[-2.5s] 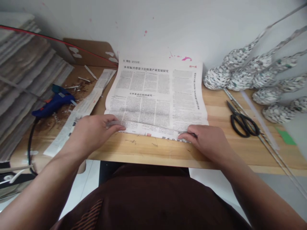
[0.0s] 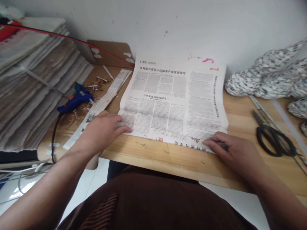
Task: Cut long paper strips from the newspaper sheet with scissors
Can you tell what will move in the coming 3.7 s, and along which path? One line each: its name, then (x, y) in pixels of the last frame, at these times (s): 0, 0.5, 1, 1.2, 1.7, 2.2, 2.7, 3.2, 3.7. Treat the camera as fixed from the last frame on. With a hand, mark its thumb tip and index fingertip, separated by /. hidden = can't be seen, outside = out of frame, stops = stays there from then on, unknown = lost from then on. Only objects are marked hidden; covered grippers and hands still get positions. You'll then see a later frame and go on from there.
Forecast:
left hand: (129, 127)/(121, 129) (181, 194)/(201, 177) (76, 169)/(86, 152) (117, 133)/(116, 109) (134, 133)/(131, 136) (122, 133)/(122, 134) (112, 145)/(123, 141) (115, 145)/(126, 138) (126, 149)/(139, 143)
right hand: (204, 139)/(212, 146) (204, 140)/(213, 147) (205, 141)/(213, 147) (204, 141)/(212, 146) (205, 142)/(212, 147) (205, 143)/(211, 148) (213, 158)/(217, 158) (219, 160)/(208, 150) (206, 161)/(199, 156)

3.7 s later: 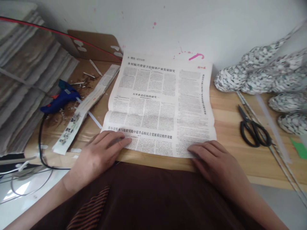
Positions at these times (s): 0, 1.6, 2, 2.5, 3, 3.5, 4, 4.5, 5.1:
left hand: (118, 148)/(131, 141) (117, 125)/(108, 126) (115, 124)/(107, 128) (115, 128)/(107, 129) (115, 128)/(107, 129) (113, 127)/(106, 130) (112, 127)/(98, 115) (104, 126)/(98, 118) (104, 137)/(115, 130)
right hand: (193, 155)/(188, 151) (188, 140)/(198, 145) (188, 140)/(198, 146) (187, 140)/(197, 146) (185, 138)/(199, 144) stops

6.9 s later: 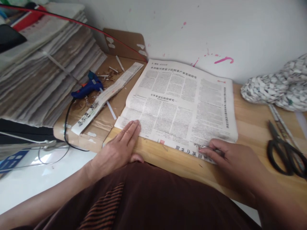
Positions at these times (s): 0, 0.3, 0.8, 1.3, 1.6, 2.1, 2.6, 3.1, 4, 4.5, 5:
printed newspaper sheet: (181, 105) (182, 106) (181, 107) (181, 107) (180, 107) (179, 106) (179, 106) (182, 107) (179, 106) (177, 105) (175, 104)
left hand: (144, 158)/(143, 127) (146, 163)/(159, 136) (154, 167)/(157, 134) (152, 166)/(166, 137) (151, 165)/(169, 139) (154, 164)/(168, 140) (155, 165)/(168, 139) (155, 167)/(167, 138) (154, 163)/(165, 138) (156, 164)/(167, 139) (153, 162)/(167, 141)
right hand: (199, 148)/(213, 158) (199, 147)/(213, 157) (199, 148)/(213, 156) (198, 150)/(213, 157) (198, 150)/(212, 157) (199, 150)/(216, 159) (200, 152)/(219, 162) (201, 152)/(221, 163) (198, 151)/(218, 161) (201, 152)/(219, 162) (212, 151)/(224, 161)

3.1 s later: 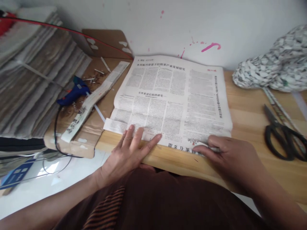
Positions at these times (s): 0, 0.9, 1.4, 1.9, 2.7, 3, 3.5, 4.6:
printed newspaper sheet: (172, 102) (168, 101) (167, 101) (164, 99) (161, 101) (160, 104) (160, 104) (165, 106)
left hand: (151, 167)/(159, 135) (149, 163)/(157, 136) (152, 163)/(159, 137) (149, 161)/(160, 139) (149, 157)/(165, 137) (149, 152)/(161, 135) (150, 155)/(163, 136) (166, 166)/(168, 135)
right hand: (195, 146)/(217, 156) (192, 145)/(214, 153) (194, 146)/(215, 154) (206, 144)/(220, 152) (263, 146)/(256, 132) (152, 177)/(164, 139) (145, 172)/(166, 134) (159, 172)/(170, 140)

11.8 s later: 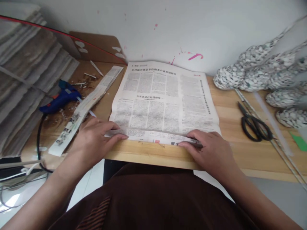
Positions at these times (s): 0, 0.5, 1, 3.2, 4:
printed newspaper sheet: (164, 102) (160, 101) (164, 103) (157, 96) (161, 96)
left hand: (124, 134)/(119, 131) (120, 127)/(113, 124) (121, 128)/(108, 117) unknown
right hand: (182, 140)/(189, 140) (198, 140)/(208, 140) (206, 141)/(218, 134) (194, 142)/(203, 135) (204, 144)/(214, 131)

